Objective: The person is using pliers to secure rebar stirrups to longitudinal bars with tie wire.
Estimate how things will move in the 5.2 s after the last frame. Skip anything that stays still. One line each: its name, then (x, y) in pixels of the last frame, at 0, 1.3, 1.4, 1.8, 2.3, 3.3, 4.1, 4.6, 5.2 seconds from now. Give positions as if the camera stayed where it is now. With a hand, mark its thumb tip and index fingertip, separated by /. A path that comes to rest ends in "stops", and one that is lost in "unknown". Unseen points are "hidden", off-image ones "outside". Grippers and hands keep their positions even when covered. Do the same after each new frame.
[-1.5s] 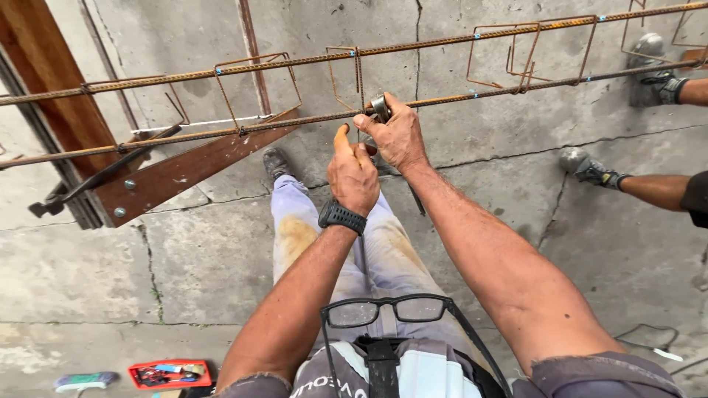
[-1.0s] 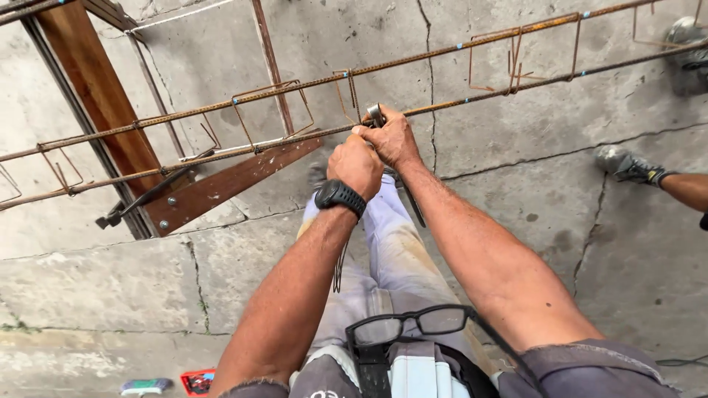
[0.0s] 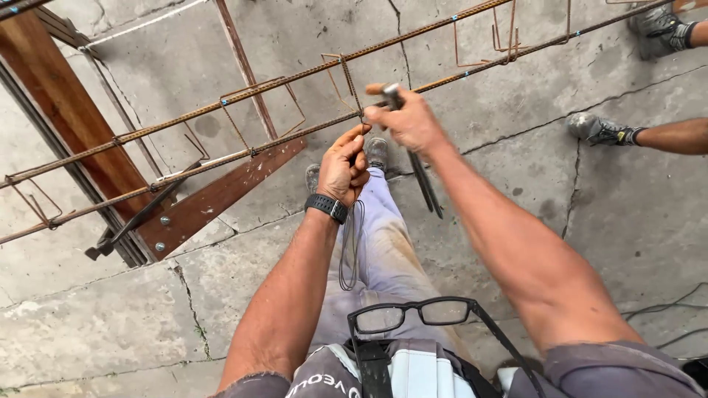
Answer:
long steel end-cutting pliers: (412, 146) (381, 192) (379, 192) (382, 187) (374, 176) (382, 194) (377, 172) (377, 170) (380, 174)
folded bundle of tie wire: (352, 232) (352, 233) (352, 233) (353, 234) (374, 238) (384, 196) (377, 165) stops
left hand: (361, 135)/(367, 125) (359, 140)/(362, 127) (360, 141)/(361, 127) (358, 141)/(359, 126) (398, 152)/(368, 148) (376, 116)/(377, 144) (359, 94)/(352, 108) (404, 159)/(392, 182) (410, 170)/(390, 175)
right hand: (363, 119)/(368, 98) (381, 203)/(374, 188) (382, 203)/(374, 187) (384, 200)/(375, 188) (377, 199)/(372, 220) (367, 240)/(382, 248) (375, 224)/(383, 229) (381, 222)/(393, 224) (383, 233)/(394, 242)

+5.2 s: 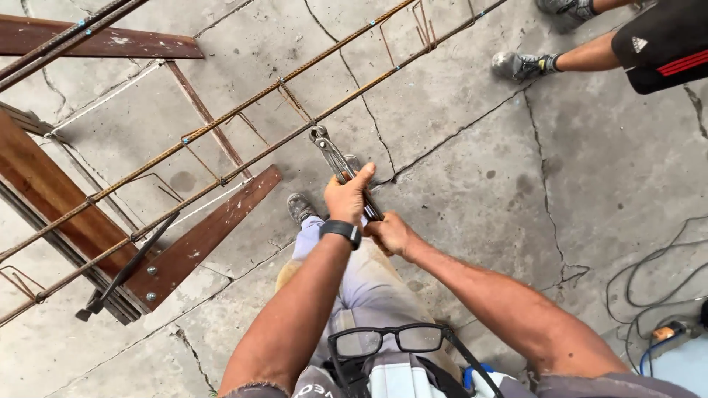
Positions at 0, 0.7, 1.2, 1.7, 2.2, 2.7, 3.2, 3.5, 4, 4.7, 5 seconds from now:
long steel end-cutting pliers: (346, 177) (342, 188) (352, 187) (382, 198) (558, 131) (460, 53) (435, 54) (430, 59) (430, 57) stops
folded bundle of tie wire: (337, 168) (334, 172) (343, 169) (392, 242) (323, 242) (349, 205) (371, 173) (373, 139) (371, 98) (390, 62) (390, 58)
left hand: (371, 166)/(356, 175) (361, 177)/(350, 193) (374, 171)/(371, 190) (407, 199)/(407, 202) (325, 243)/(314, 260) (326, 220)/(332, 246) (368, 179)/(374, 175) (371, 154)/(378, 149) (375, 115)/(379, 106) (401, 68)/(397, 67) (399, 73)/(389, 59)
right hand: (364, 231)/(375, 236) (346, 244)/(363, 247) (355, 246)/(372, 236) (406, 219)/(407, 234) (615, 114)/(563, 117) (439, 41)/(445, 44) (403, 51)/(407, 57) (393, 56)/(395, 60) (393, 56)/(393, 54) (391, 62)/(392, 55) (391, 62)/(393, 54)

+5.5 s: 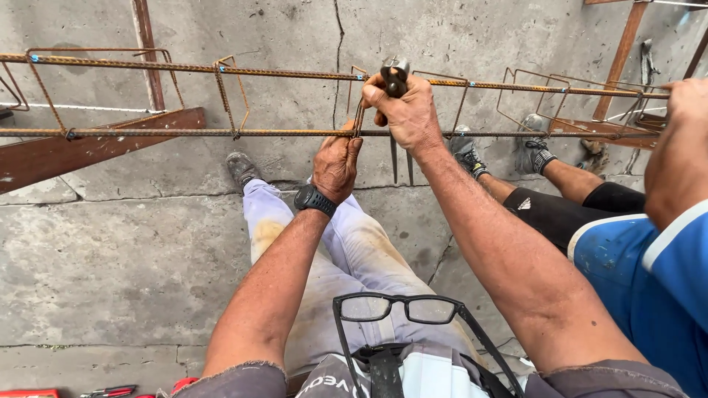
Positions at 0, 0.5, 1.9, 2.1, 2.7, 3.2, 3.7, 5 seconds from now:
long steel end-cutting pliers: (399, 116) (400, 152) (422, 176) (415, 175) (388, 163) (385, 169) (386, 171) (377, 167)
folded bundle of tie wire: (358, 119) (356, 136) (355, 135) (355, 132) (355, 130) (358, 130) (355, 135) (354, 146)
left hand: (356, 140)/(357, 121) (359, 143)/(354, 127) (365, 141)/(353, 129) (364, 140)/(353, 130) (353, 141)/(356, 125) (355, 137)/(357, 122) (354, 138)/(348, 138) (360, 160)/(344, 151)
right hand: (365, 88)/(366, 90) (377, 140)/(372, 143) (396, 147)/(395, 136) (374, 134)/(373, 137) (368, 114)/(362, 112) (383, 118)/(369, 116) (360, 132)/(361, 127) (339, 134)/(351, 125)

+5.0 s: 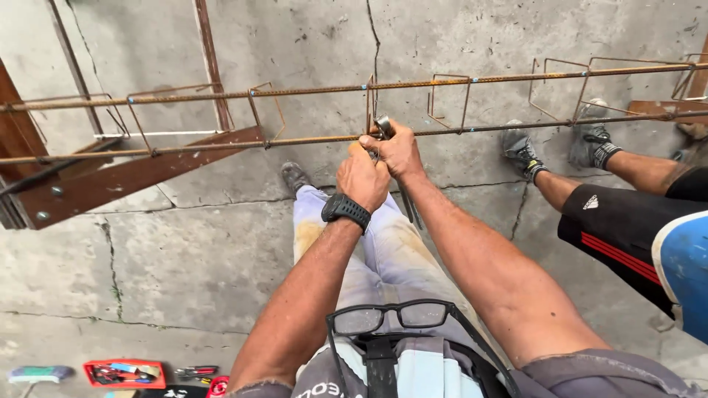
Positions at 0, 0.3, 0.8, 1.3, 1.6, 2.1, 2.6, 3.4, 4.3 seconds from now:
long steel end-cutting pliers: (398, 168) (397, 166) (399, 166) (447, 184) (401, 237) (380, 220) (370, 217) (366, 197) (372, 195)
folded bundle of tie wire: (371, 149) (371, 143) (367, 157) (349, 202) (349, 204) (345, 205) (343, 206) (360, 164) (382, 195)
left hand: (375, 162)/(363, 154) (374, 160)/(366, 161) (365, 158)/(372, 144) (368, 153)/(376, 151) (367, 156)/(376, 156) (364, 158)/(366, 155) (364, 158)/(362, 153) (402, 184)/(372, 178) (358, 107)/(378, 130)
right hand: (359, 139)/(372, 131) (359, 141)/(368, 132) (358, 140)/(369, 129) (423, 188)/(418, 200) (392, 244)/(387, 245) (376, 224)/(372, 211) (365, 218)/(360, 211) (352, 253)/(353, 250) (376, 245)/(377, 243)

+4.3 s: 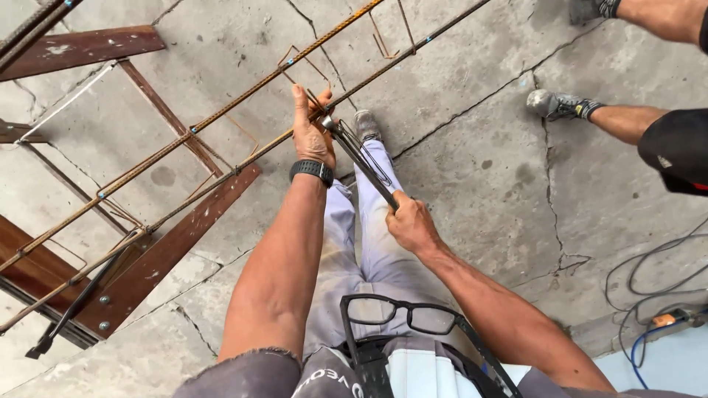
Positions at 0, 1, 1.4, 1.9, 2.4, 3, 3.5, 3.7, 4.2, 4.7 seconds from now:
long steel end-cutting pliers: (365, 166) (361, 177) (349, 175) (347, 172) (345, 183) (361, 182) (378, 192) (382, 198) (458, 202) (410, 186)
folded bundle of tie wire: (367, 160) (356, 139) (338, 154) (331, 151) (324, 147) (360, 137) (349, 157) (348, 154) (345, 165) (366, 191)
left hand: (295, 88)/(330, 100) (385, 144)/(373, 170) (364, 158)/(354, 165) (373, 184)/(359, 175) (364, 185)/(360, 178) (381, 151)/(372, 169) (380, 163)/(375, 175) (346, 156)/(361, 185) (345, 171)/(345, 190) (356, 190)/(357, 214)
right hand: (393, 211)/(394, 209) (368, 238)/(381, 228) (345, 249)/(360, 243) (357, 238)/(357, 230) (341, 243)/(359, 249) (366, 232)/(375, 224) (379, 242)/(400, 239) (378, 251)/(408, 253) (430, 173)/(431, 183) (382, 173)/(382, 165)

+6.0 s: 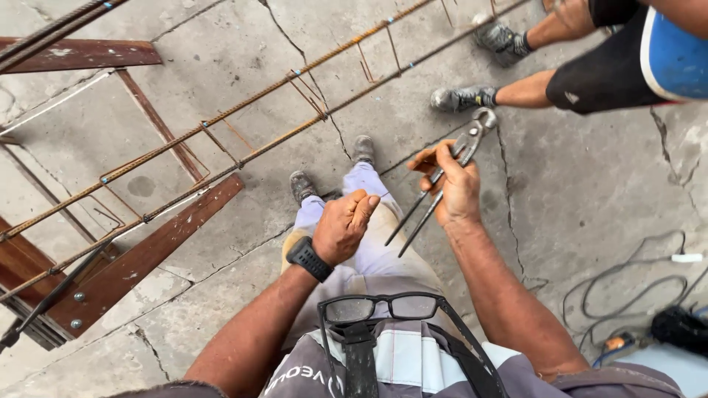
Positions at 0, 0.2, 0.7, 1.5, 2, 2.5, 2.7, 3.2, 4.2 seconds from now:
long steel end-cutting pliers: (446, 177) (441, 158) (443, 94) (416, 28) (423, 29) (440, 35) (445, 60) (449, 67) (450, 60)
folded bundle of tie wire: (382, 190) (388, 191) (394, 143) (380, 78) (402, 60) (408, 67) stops
left hand: (373, 196)/(362, 217) (373, 201)/(359, 219) (384, 157)/(387, 156) (385, 97)/(391, 100) (408, 70)/(407, 55) (411, 71)/(407, 71) (404, 69)/(403, 75) (417, 71)/(404, 82) (411, 71)/(404, 69)
right hand: (440, 143)/(440, 149) (423, 138)/(423, 143) (409, 86)/(418, 84) (397, 44)/(403, 36) (405, 49)/(408, 32) (415, 23)/(413, 44) (424, 76)/(424, 67) (424, 74)/(432, 65) (425, 62)/(426, 59)

